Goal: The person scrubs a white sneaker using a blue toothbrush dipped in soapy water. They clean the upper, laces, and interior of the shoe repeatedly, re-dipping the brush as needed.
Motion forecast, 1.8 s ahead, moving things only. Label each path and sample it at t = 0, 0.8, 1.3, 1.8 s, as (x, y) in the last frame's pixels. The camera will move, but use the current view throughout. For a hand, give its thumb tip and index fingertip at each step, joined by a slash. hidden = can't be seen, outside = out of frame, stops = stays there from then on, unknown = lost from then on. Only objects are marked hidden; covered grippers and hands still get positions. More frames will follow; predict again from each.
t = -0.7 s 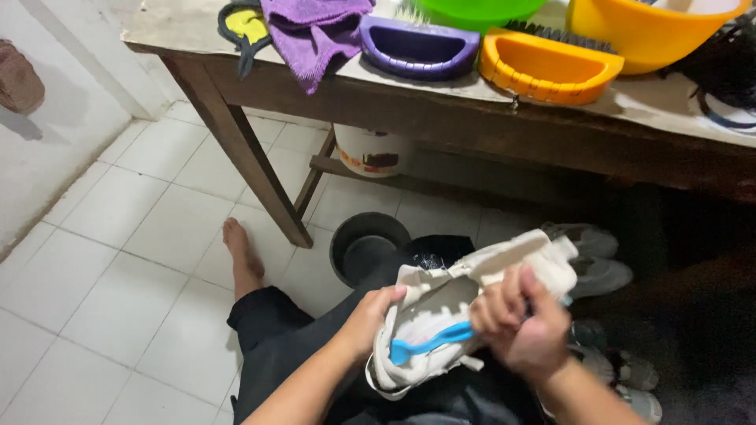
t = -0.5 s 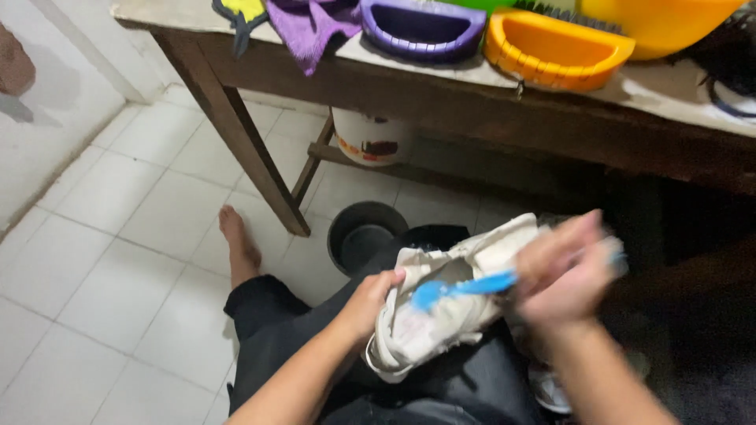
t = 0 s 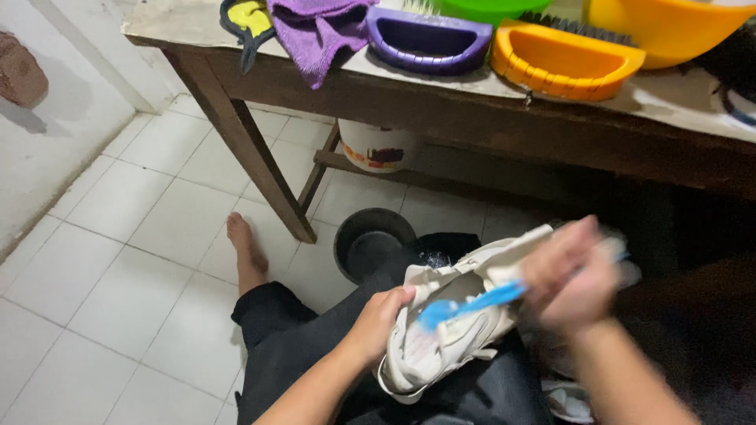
white sneaker: (461, 311) (480, 324) (495, 330) (497, 327)
blue toothbrush: (506, 294) (539, 308) (506, 354) (593, 309)
left hand: (409, 290)/(420, 311) (435, 305)/(431, 335) (452, 323)/(474, 299) (448, 331)/(465, 288)
right hand: (589, 226)/(573, 270) (611, 237)/(602, 279) (593, 283)/(590, 310) (680, 242)/(661, 292)

